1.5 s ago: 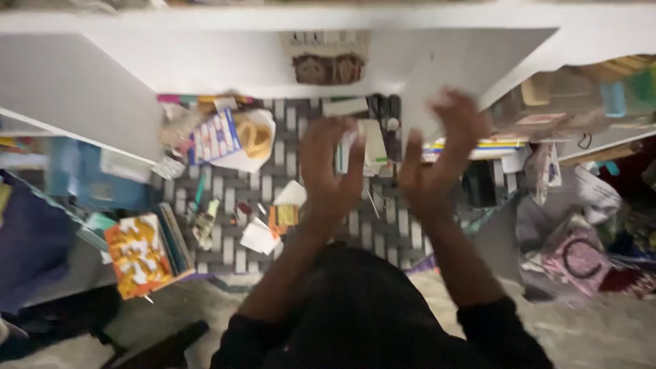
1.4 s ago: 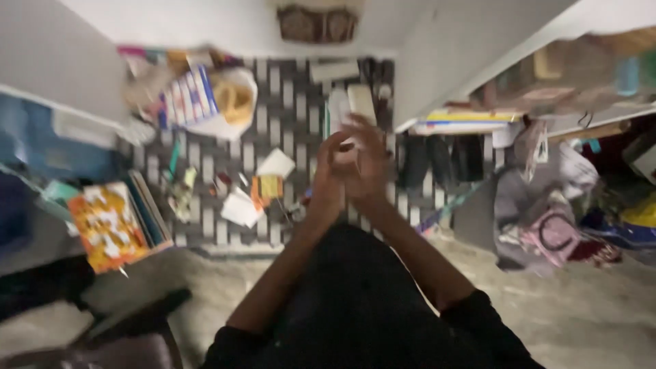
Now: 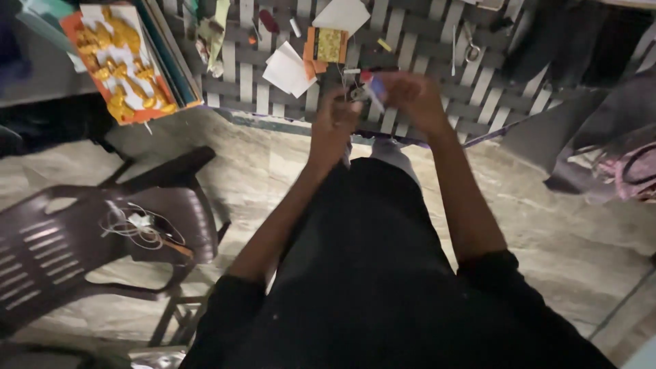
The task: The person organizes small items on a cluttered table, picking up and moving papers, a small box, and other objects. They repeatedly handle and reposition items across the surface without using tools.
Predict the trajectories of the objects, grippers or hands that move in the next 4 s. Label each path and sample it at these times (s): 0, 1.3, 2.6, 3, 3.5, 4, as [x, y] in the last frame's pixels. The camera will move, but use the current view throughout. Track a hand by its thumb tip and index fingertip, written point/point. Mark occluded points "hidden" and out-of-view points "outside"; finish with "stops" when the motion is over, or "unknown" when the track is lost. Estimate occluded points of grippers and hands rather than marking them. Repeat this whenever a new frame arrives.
small blue tube with red cap: [373, 86] [423, 135] [533, 90] [524, 39] [525, 58] [525, 58]
left hand: [357, 112]/[350, 97] [429, 146]/[431, 130] [499, 125]/[494, 112] [455, 151]/[451, 142] [434, 147]/[425, 144] [378, 134]/[375, 133]
right hand: [388, 94]/[386, 79] [445, 140]/[448, 135] [562, 87]/[563, 82] [547, 19]/[548, 21] [489, 78]/[488, 72] [394, 65]/[393, 54]

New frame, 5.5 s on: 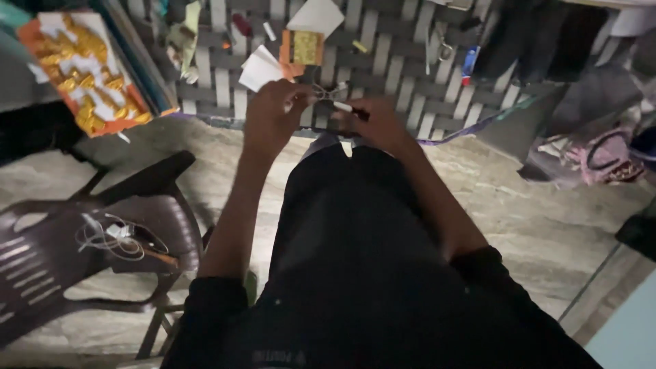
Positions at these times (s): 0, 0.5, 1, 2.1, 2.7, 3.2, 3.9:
black pen with white cap: [350, 110] [427, 112] [407, 118] [420, 99] [408, 109] [413, 119] [400, 100]
thin white string: [325, 93] [324, 80] stops
left hand: [309, 98]/[312, 92] [345, 106]/[343, 98] [342, 104]/[338, 98] [358, 89]/[356, 79] [384, 113]/[383, 103] [306, 112]/[307, 105] [306, 106]/[305, 95]
right hand: [339, 118]/[340, 113] [421, 105]/[422, 112] [396, 116]/[396, 121] [403, 98]/[397, 99] [395, 108]/[392, 112] [429, 92]/[420, 93] [387, 101]/[385, 109]

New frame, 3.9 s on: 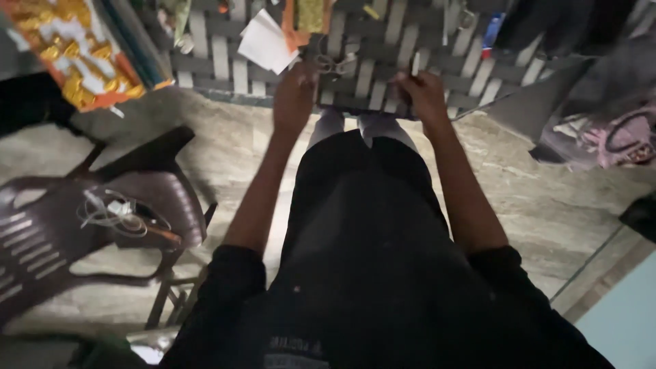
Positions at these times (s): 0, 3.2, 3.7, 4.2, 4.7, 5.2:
left hand: [313, 79]/[313, 67] [585, 134]/[580, 125] [589, 133]/[584, 126] [552, 129]/[545, 120] [454, 108]/[448, 102] [308, 132]/[306, 127]

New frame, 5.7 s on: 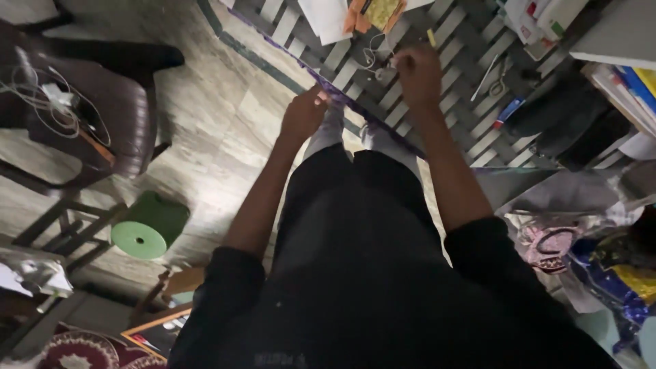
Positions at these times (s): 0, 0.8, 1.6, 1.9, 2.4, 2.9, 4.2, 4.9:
thin white string: [376, 55] [470, 73] [540, 119] [513, 109] [404, 71] [385, 56] [465, 96] [547, 91]
left hand: [324, 102]/[325, 93] [437, 71]/[450, 60] [431, 25]/[439, 18] [447, 38]/outside [411, 73]/[443, 0] [315, 70]/[320, 46] [475, 106]/[486, 96] [518, 117]/[519, 110]
right hand: [400, 60]/[400, 59] [546, 96]/[556, 85] outside [619, 202]/[619, 194] [424, 77]/[417, 70] [440, 60]/[434, 56] [470, 106]/[465, 82] [582, 108]/[564, 101]

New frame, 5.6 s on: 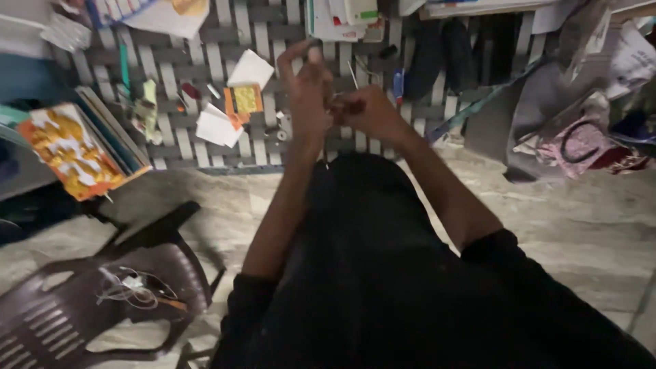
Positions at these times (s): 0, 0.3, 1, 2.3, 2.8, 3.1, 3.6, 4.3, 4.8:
thin white string: [334, 100] [371, 73] [389, 43] hidden hidden hidden hidden [296, 146] [313, 100]
left hand: [313, 55]/[304, 46] [333, 56]/[302, 43] [309, 160]/[292, 150] [266, 161]/[273, 160] [275, 173]/[279, 172] [278, 165]/[282, 164] [306, 152]/[304, 146] [263, 172]/[257, 165] [234, 145]/[227, 140]
right hand: [332, 122]/[329, 112] [389, 64]/[391, 64] [371, 63]/[368, 66] [395, 55]/[385, 49] [390, 63]/[387, 62] [406, 48]/[406, 45] [372, 38]/[374, 30] [282, 135]/[282, 140] [290, 92]/[291, 96]

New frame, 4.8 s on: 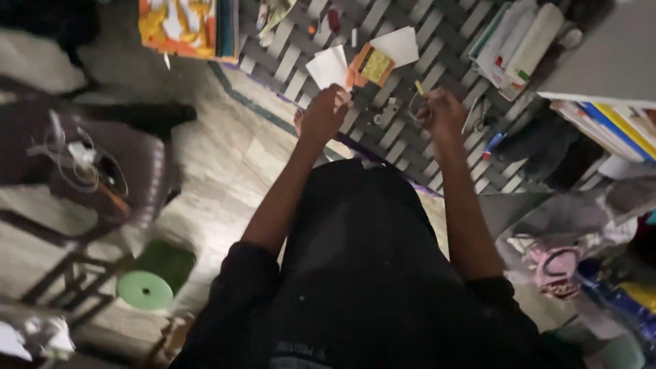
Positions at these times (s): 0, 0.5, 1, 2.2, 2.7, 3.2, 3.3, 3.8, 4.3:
small orange and yellow box: [373, 65] [376, 64] [387, 80] [504, 111] [515, 27] [513, 48] stops
white rounded card: [397, 46] [397, 46] [397, 46] [397, 46] [397, 46] [397, 46] [397, 46] [391, 46] [409, 57]
left hand: [346, 105]/[342, 96] [363, 68]/[359, 49] [370, 96]/[364, 84] [399, 113]/[402, 101] [349, 159]/[352, 152] [349, 150]/[349, 140] [351, 147]/[351, 136] [350, 143]/[350, 136] [329, 145]/[331, 137]
right hand: [435, 97]/[428, 99] [398, 141]/[409, 123] [400, 122]/[403, 110] [491, 134]/[489, 134] [510, 53]/[511, 46] [511, 68]/[509, 85] [507, 80]/[494, 97] [401, 67]/[414, 39] [404, 60]/[422, 42]

